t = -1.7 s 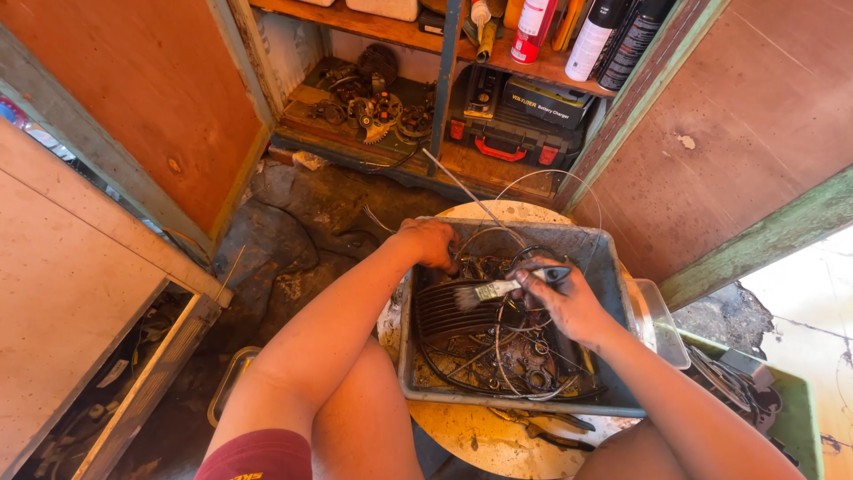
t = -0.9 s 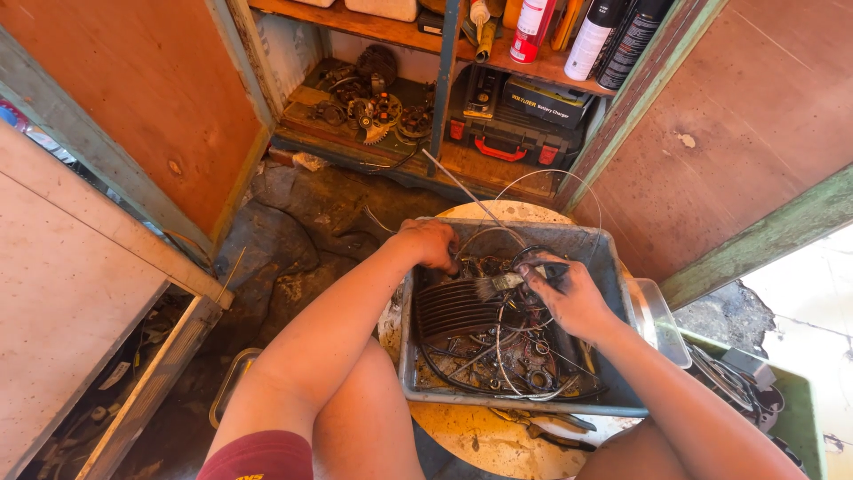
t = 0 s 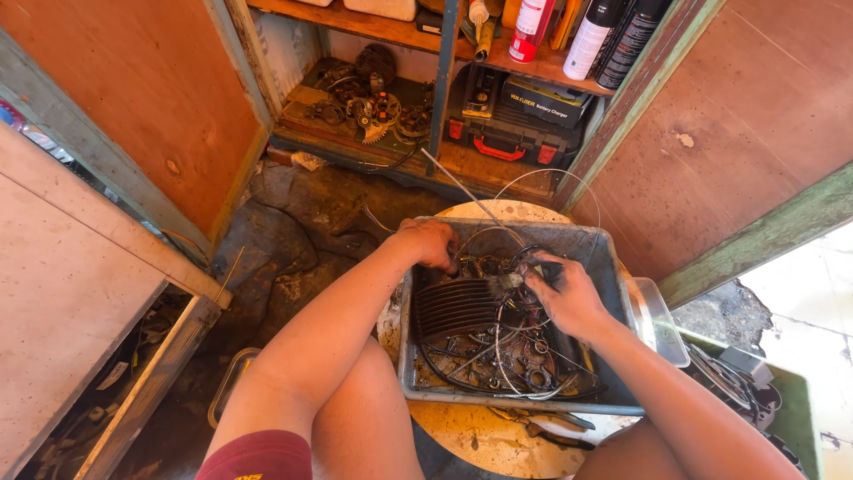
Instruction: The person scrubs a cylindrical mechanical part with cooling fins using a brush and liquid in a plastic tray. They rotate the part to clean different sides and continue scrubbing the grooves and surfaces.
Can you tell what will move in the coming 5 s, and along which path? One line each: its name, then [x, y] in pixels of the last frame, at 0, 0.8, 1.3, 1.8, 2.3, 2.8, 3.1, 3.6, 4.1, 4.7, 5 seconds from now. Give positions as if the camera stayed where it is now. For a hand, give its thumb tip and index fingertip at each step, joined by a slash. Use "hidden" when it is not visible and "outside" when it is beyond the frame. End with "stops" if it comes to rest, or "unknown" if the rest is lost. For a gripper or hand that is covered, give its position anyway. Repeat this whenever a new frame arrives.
paintbrush with black handle: [525, 276] [530, 281] [531, 283] [529, 290] [516, 292] [498, 290] [502, 296] [524, 296] [474, 295] [525, 277] [491, 280]
right hand: [526, 281]/[526, 281] [536, 275]/[533, 269] [536, 287]/[534, 287] [536, 293]/[533, 277] [519, 287]/[510, 291] [499, 293]/[494, 291] [508, 292]/[496, 294] [522, 301]/[524, 291] [479, 303]/[473, 298] [526, 272]/[525, 271] [496, 283]/[488, 280]

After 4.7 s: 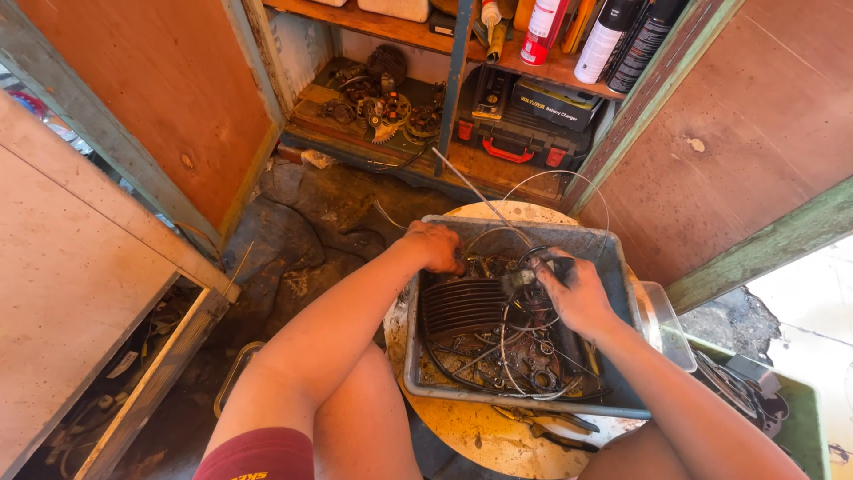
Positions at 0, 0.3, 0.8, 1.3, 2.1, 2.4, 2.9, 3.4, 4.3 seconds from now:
paintbrush with black handle: [533, 275] [499, 277] [533, 270] [532, 279] [515, 286] [538, 282] [533, 278] [514, 294] [513, 282]
right hand: [534, 270]/[532, 269] [504, 280]/[496, 277] [538, 269]/[534, 268] [533, 281]/[534, 269] [524, 281]/[507, 285] [541, 276]/[544, 269] [536, 274]/[538, 263] [517, 290]/[515, 289] [517, 291]/[507, 293]

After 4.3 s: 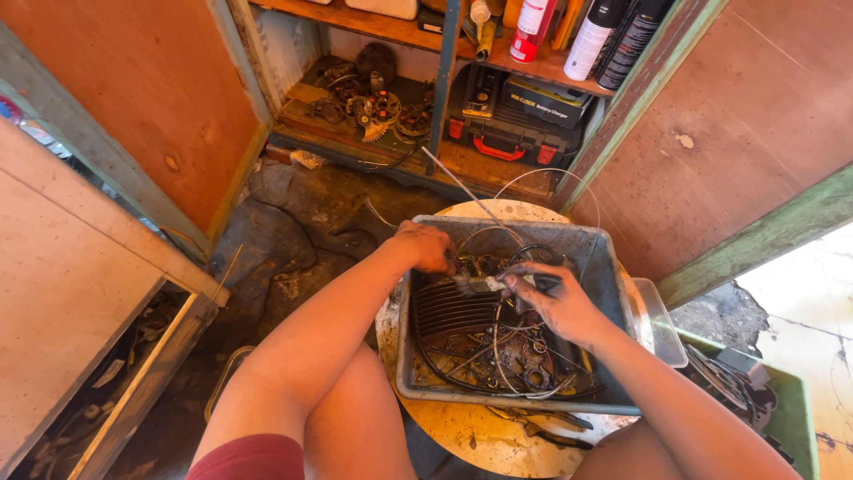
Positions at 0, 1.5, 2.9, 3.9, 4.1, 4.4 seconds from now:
paintbrush with black handle: [505, 283] [525, 277] [519, 275] [476, 307] [504, 293] [520, 288]
right hand: [509, 292]/[499, 293] [526, 277]/[531, 270] [523, 276]/[519, 274] [484, 311]/[476, 312] [506, 289]/[500, 293] [518, 274]/[512, 278]

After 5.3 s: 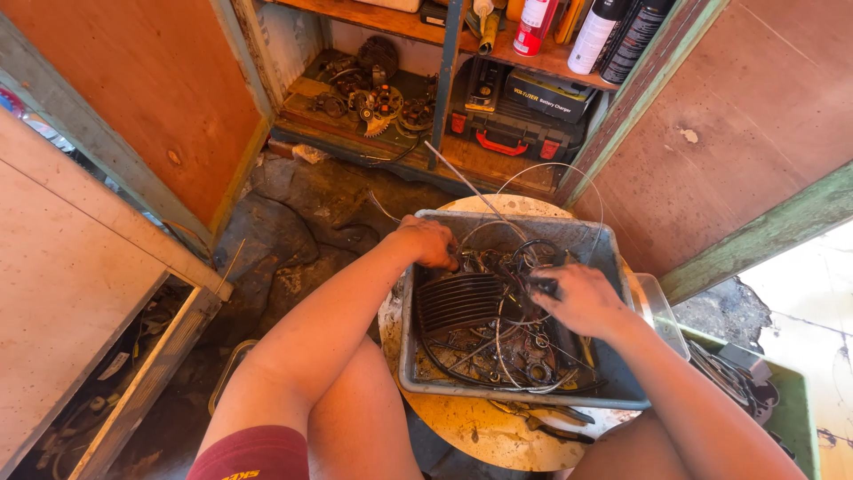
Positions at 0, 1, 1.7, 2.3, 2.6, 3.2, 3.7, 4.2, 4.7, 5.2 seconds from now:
paintbrush with black handle: [528, 289] [495, 306] [529, 294] [524, 292] [513, 299] [600, 250] [680, 258] [652, 285] [646, 239] [537, 297]
left hand: [463, 261]/[452, 249] [462, 263]/[453, 251] [462, 263]/[452, 249] [463, 264]/[453, 250] [463, 266]/[452, 252] [459, 262]/[454, 250] [459, 263]/[453, 252] [457, 263]/[458, 250] [472, 292]/[482, 257] [456, 339]/[491, 279]
right hand: [534, 294]/[536, 291] [507, 313]/[494, 303] [524, 287]/[515, 285] [526, 289]/[516, 282] [515, 305]/[504, 291] [596, 236]/[601, 241] [678, 242]/[683, 250] [649, 281]/[652, 286] [651, 233]/[642, 232] [542, 294]/[538, 291]

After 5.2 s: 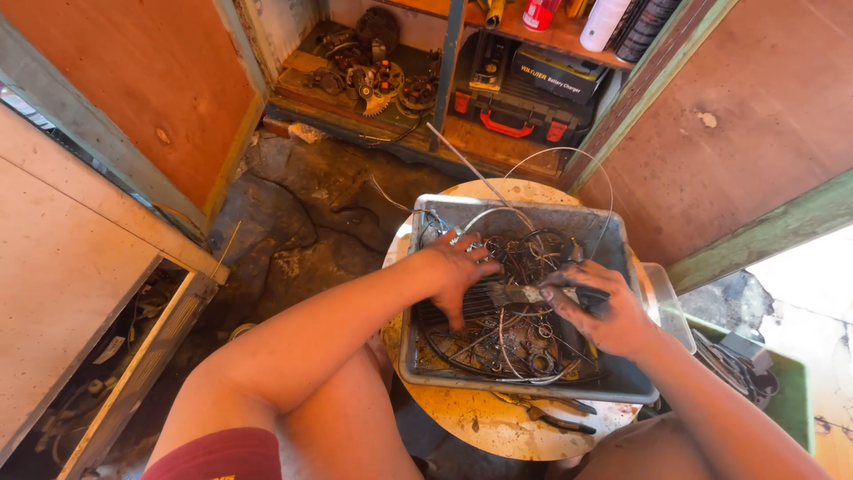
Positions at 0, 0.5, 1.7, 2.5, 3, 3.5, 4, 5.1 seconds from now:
paintbrush with black handle: [544, 293] [539, 280] [538, 273] [525, 269] [651, 250] [663, 291] [684, 273] [545, 246]
dark finned cylindrical part: [462, 296] [464, 271] [464, 268] [467, 269] [468, 269] [477, 279] [470, 277] [469, 277]
left hand: [457, 333]/[494, 270] [457, 290]/[464, 240] [456, 291]/[465, 243] [456, 292]/[465, 243] [456, 287]/[477, 233] [486, 299]/[514, 247] [486, 297]/[508, 246] [488, 302]/[492, 244]
right hand: [549, 291]/[544, 287] [546, 279]/[537, 281] [543, 270]/[540, 276] [536, 279]/[525, 279] [669, 242]/[663, 244] [663, 282]/[655, 285] [694, 255]/[682, 269] [551, 241]/[541, 251]

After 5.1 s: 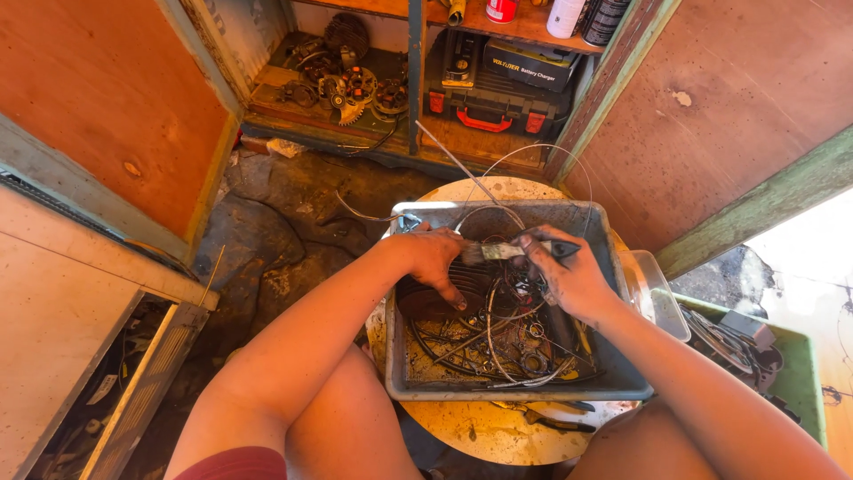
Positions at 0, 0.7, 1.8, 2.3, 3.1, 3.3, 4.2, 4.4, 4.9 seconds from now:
paintbrush with black handle: [518, 249] [519, 250] [498, 277] [495, 278] [499, 277] [495, 278] [532, 261] [646, 232] [641, 267]
right hand: [523, 244]/[516, 255] [519, 246]/[516, 256] [514, 276]/[507, 269] [502, 283]/[493, 289] [505, 275]/[500, 268] [501, 281]/[497, 270] [535, 259]/[534, 270] [663, 201]/[654, 223] [636, 265]/[636, 263]

